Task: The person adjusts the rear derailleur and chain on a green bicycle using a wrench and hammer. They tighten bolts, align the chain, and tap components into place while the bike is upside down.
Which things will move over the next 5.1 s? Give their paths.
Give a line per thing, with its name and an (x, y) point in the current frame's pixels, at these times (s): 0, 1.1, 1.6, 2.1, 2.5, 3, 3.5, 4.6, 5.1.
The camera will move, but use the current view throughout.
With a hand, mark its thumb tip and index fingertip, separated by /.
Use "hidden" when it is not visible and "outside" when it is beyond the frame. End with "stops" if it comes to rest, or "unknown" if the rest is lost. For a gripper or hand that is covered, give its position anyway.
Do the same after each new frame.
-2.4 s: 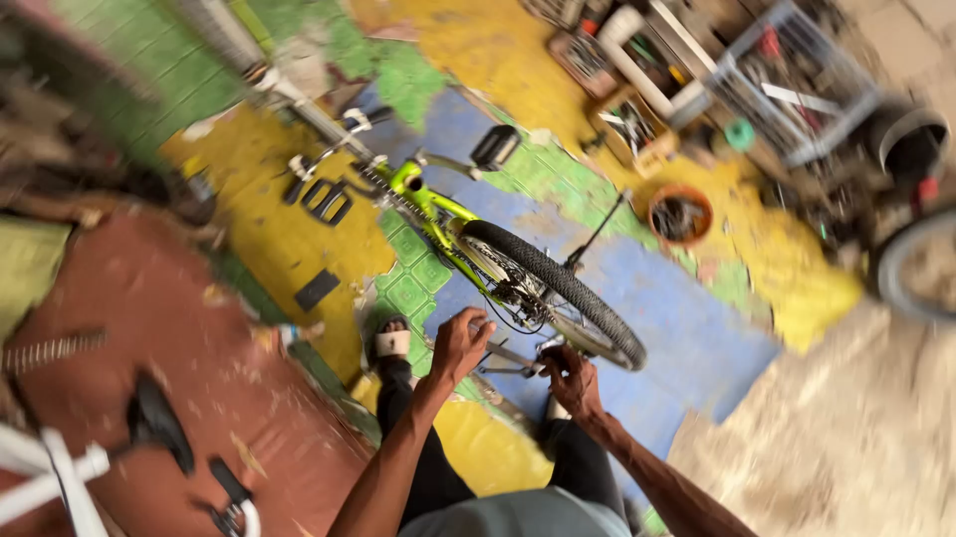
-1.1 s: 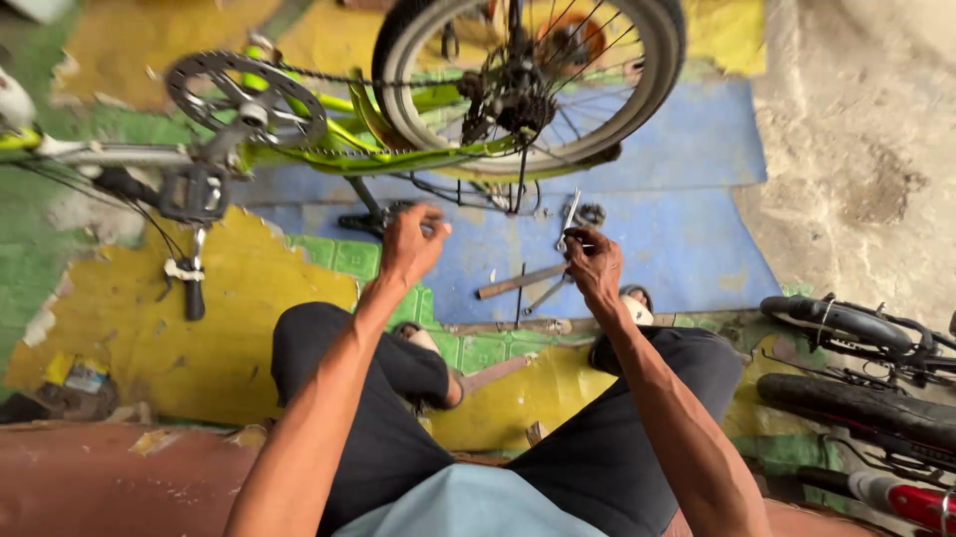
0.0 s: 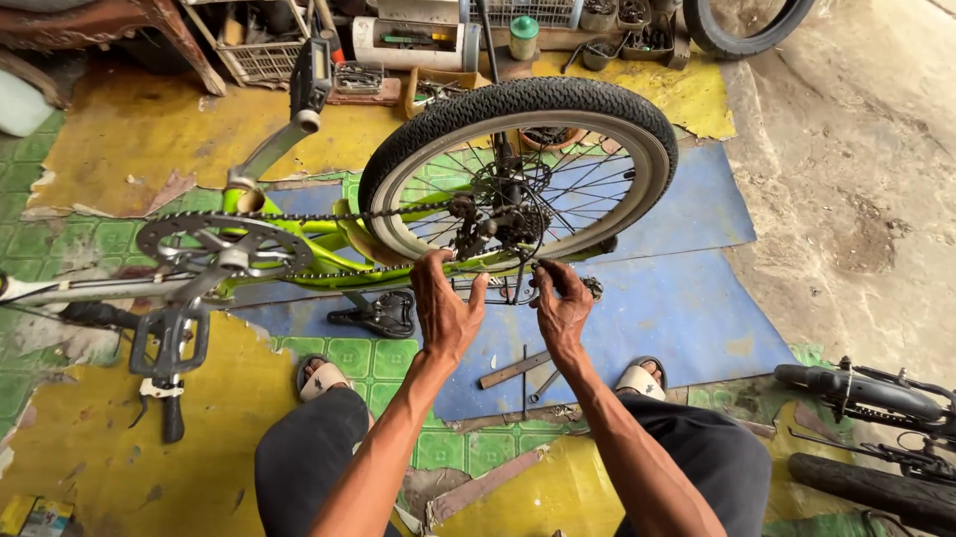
left hand: (486, 275)/(448, 253) (514, 270)/(465, 213) (512, 276)/(485, 205) (510, 275)/(485, 231) (515, 274)/(487, 224) (520, 274)/(494, 220) (521, 276)/(494, 227) (514, 269)/(490, 224) (511, 269)/(484, 231)
right hand: (537, 263)/(539, 256) (548, 313)/(546, 312) (539, 331)/(537, 326) (572, 279)/(573, 277) (549, 272)/(580, 205) (548, 260)/(562, 205) (550, 257)/(563, 226) (540, 253)/(549, 224) (572, 282)/(583, 282)

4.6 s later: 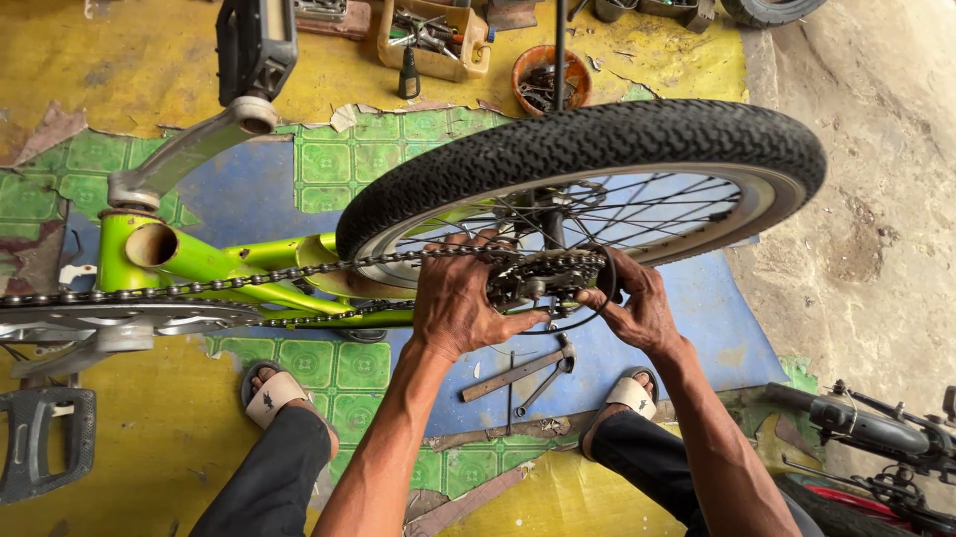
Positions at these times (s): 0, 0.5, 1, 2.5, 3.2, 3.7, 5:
small dark metal wrench: hidden hidden hidden (560, 340) (551, 322) (552, 315) (543, 378)
left hand: (544, 321)/(514, 255) (536, 315)/(502, 259) (534, 313)/(499, 255) (539, 314)/(496, 254) (542, 315)/(500, 253) (547, 318)/(505, 247) (540, 320)/(500, 240)
right hand: (575, 296)/(582, 251) (592, 311)/(601, 309) (558, 360)/(555, 363) (557, 337)/(550, 334) (554, 320)/(560, 315) (564, 317)/(566, 313) (538, 354)/(542, 365)

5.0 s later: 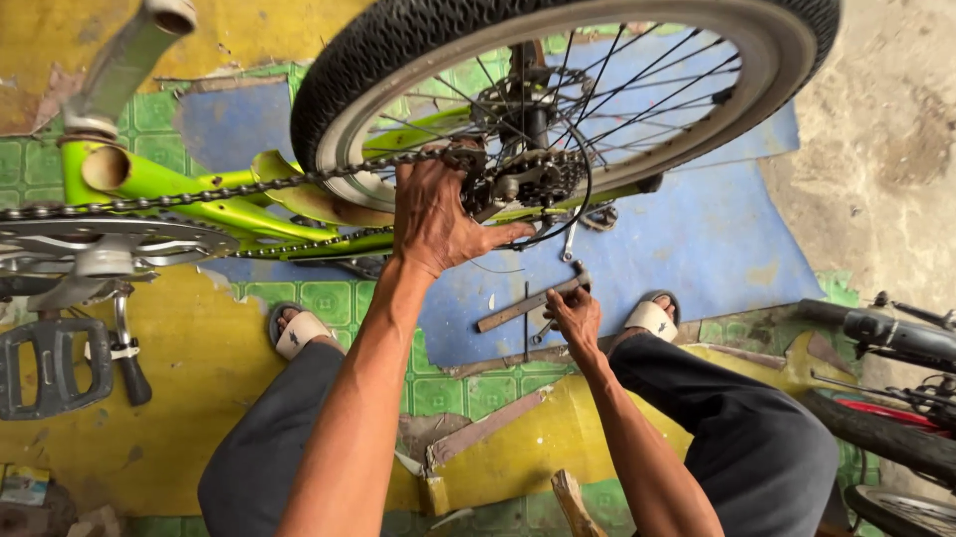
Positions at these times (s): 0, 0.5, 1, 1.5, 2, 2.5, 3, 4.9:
small dark metal wrench: (551, 303) (546, 337) (560, 309) (579, 269) (717, 77) outside outside hidden
left hand: (531, 235)/(483, 152) (512, 238)/(470, 146) (516, 240)/(472, 142) (524, 231)/(465, 149) (504, 253)/(435, 104) (453, 261)/(443, 112) (481, 244)/(435, 139) (355, 148)/(289, 138)
right hand: (545, 279)/(551, 290) (542, 311)/(546, 326) (543, 299)/(555, 304) (583, 253)/(586, 252) (703, 100)/(738, 76) outside outside outside

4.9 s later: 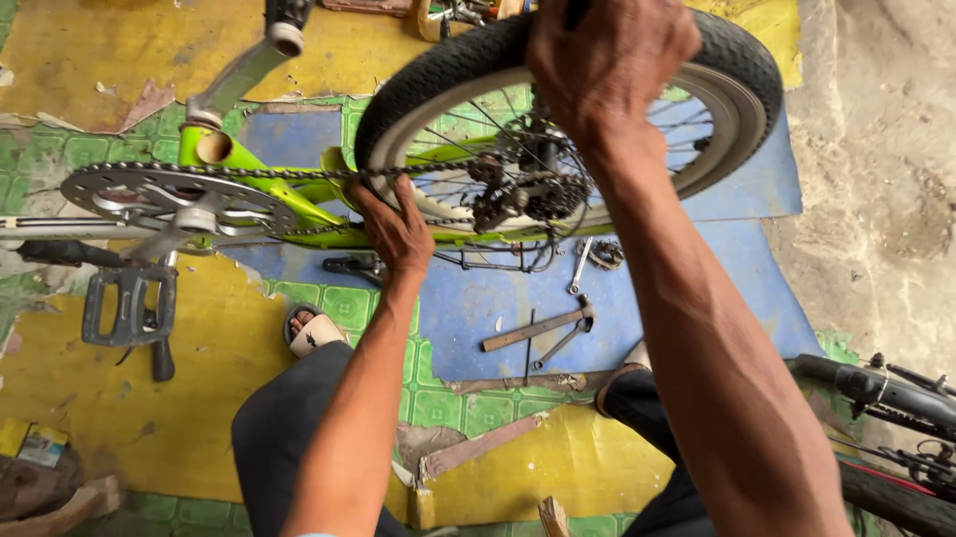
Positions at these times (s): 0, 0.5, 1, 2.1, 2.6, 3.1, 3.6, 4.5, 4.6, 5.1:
small dark metal wrench: hidden hidden hidden hidden hidden hidden hidden (651, 212) (621, 227) (646, 283)
left hand: (399, 156)/(347, 146) (398, 152)/(340, 144) (436, 231)/(413, 195) (487, 264)/(455, 155) (491, 267)/(463, 153) (496, 258)/(464, 154) (502, 256)/(469, 157) (495, 257)/(464, 175) (494, 258)/(463, 179) (489, 262)/(458, 193)
right hand: outside/(582, 4) outside outside outside outside outside outside (702, 221)/(680, 206) (671, 240)/(649, 225) (662, 302)/(650, 279)

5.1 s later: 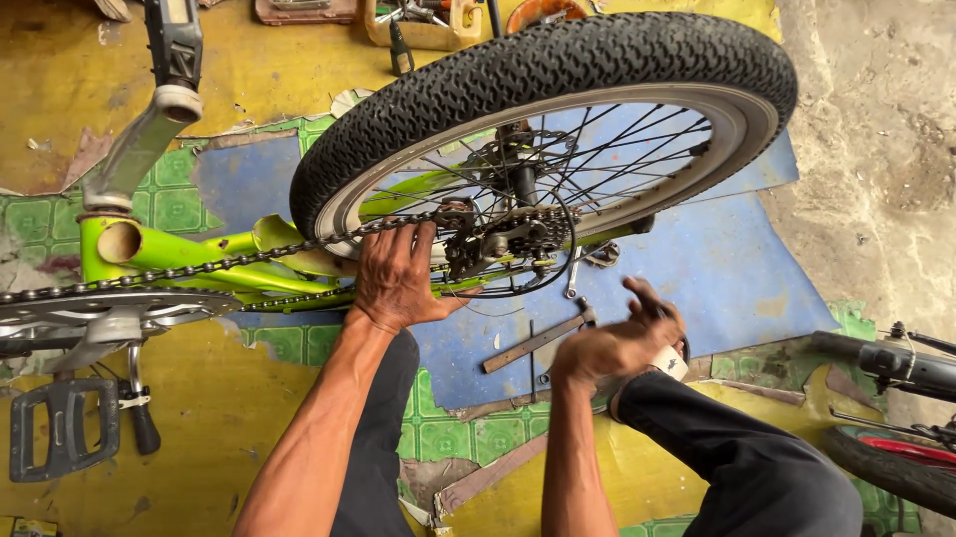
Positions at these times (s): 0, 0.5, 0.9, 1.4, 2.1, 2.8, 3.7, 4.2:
small dark metal wrench: (651, 306) (606, 241) (609, 250) (613, 261) (596, 231) (554, 271) (587, 243) (604, 228)
left hand: (475, 298)/(429, 228) (482, 293)/(434, 228) (484, 294)/(435, 223) (484, 290)/(435, 225) (487, 284)/(436, 217) stops
right hand: (672, 327)/(656, 300) (623, 225)/(619, 219) (636, 283)/(629, 263) (634, 269)/(618, 252) (623, 222)/(608, 218) (551, 278)/(560, 270) (641, 266)/(635, 259) (631, 210)/(619, 216)

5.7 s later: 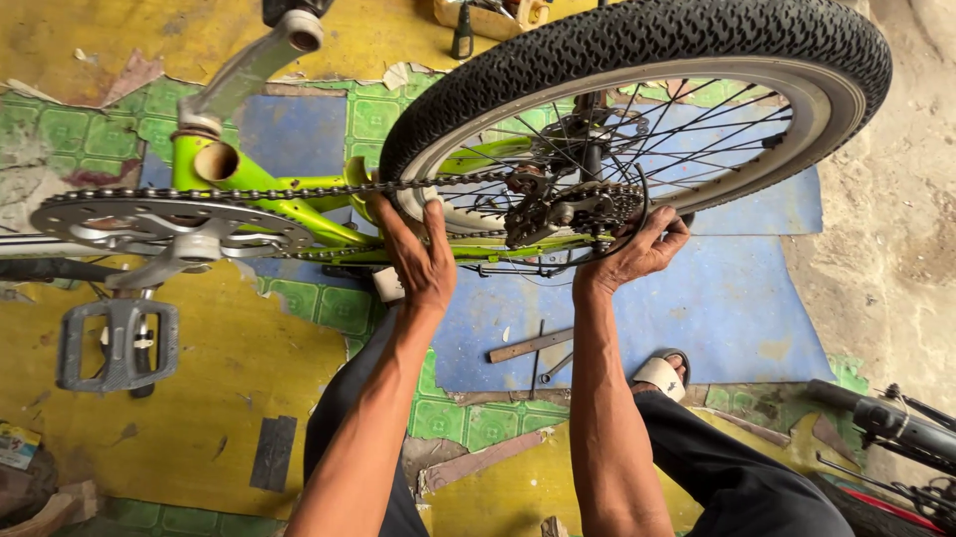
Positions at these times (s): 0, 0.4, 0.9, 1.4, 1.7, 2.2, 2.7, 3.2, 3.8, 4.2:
small dark metal wrench: (645, 224) (642, 223) (642, 224) (674, 230) (659, 261) (651, 259) (653, 194) (640, 193) (638, 197) (624, 307)
left hand: (434, 195)/(371, 171) (449, 190)/(367, 167) (437, 189)/(362, 175) (439, 190)/(367, 178) (510, 269)/(417, 213) (558, 254)/(481, 171) (556, 256)/(483, 152) (553, 266)/(507, 158) (541, 262)/(492, 175) (542, 257)/(485, 162)
right hand: (673, 209)/(662, 214) (671, 210)/(658, 215) (673, 214)/(660, 219) (710, 244)/(699, 243) (697, 269)/(686, 266) (685, 269)/(678, 269) (687, 209)/(677, 205) (677, 201)/(669, 200) (676, 224)/(663, 222) (647, 296)/(637, 299)

